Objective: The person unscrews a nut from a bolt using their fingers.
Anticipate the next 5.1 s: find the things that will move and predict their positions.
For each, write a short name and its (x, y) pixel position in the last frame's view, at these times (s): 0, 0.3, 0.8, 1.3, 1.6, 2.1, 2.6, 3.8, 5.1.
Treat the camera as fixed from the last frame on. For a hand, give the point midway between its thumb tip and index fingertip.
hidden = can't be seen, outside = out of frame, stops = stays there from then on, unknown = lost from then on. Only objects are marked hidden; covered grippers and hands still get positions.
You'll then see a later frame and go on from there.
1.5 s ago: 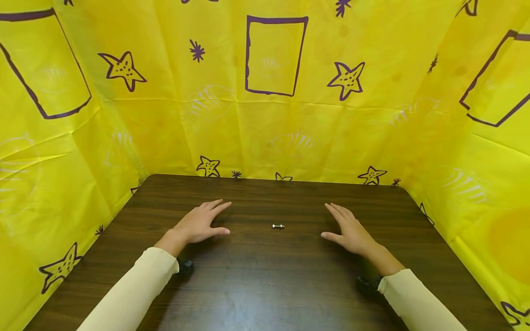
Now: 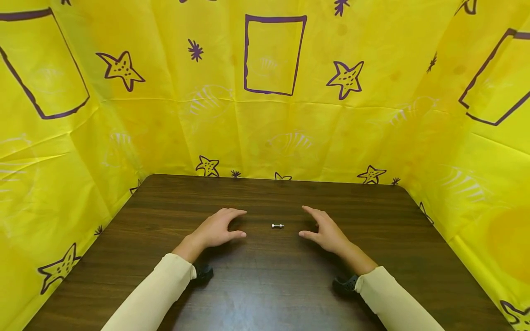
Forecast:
small silver bolt: (277, 225) (277, 225) (277, 225) (277, 225) (277, 225) (277, 225) (277, 225) (278, 212) (279, 211)
small silver nut: (281, 225) (281, 225) (281, 225) (281, 225) (281, 225) (281, 225) (281, 226) (282, 212) (283, 210)
left hand: (242, 224) (247, 224) (259, 225) (268, 224) (272, 226) (273, 226) (274, 229) (273, 213) (275, 212)
right hand: (299, 221) (295, 222) (288, 223) (283, 226) (281, 226) (279, 227) (279, 229) (280, 214) (281, 214)

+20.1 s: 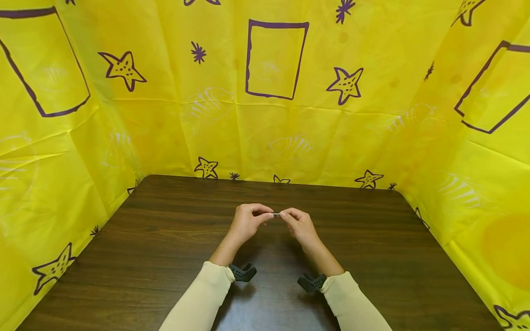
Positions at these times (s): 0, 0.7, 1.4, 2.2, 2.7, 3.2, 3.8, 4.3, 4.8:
small silver bolt: (276, 214) (277, 214) (280, 216) (277, 214) (278, 215) (278, 216) (277, 215) (274, 220) (269, 229)
small silver nut: (281, 214) (282, 214) (286, 217) (283, 214) (284, 215) (283, 216) (283, 215) (284, 218) (284, 229)
left hand: (271, 215) (271, 215) (274, 218) (271, 216) (273, 217) (273, 217) (271, 217) (268, 222) (263, 230)
right hand: (277, 218) (276, 216) (282, 220) (277, 216) (280, 217) (280, 219) (278, 217) (280, 220) (280, 232)

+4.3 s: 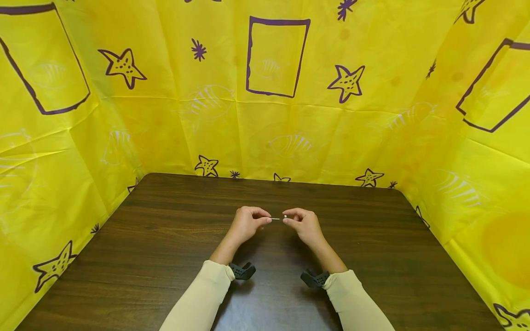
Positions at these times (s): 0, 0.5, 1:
small silver bolt: (274, 219) (270, 227) (269, 230)
small silver nut: (285, 217) (285, 227) (286, 229)
left hand: (268, 221) (264, 229) (263, 232)
right hand: (280, 219) (281, 231) (282, 230)

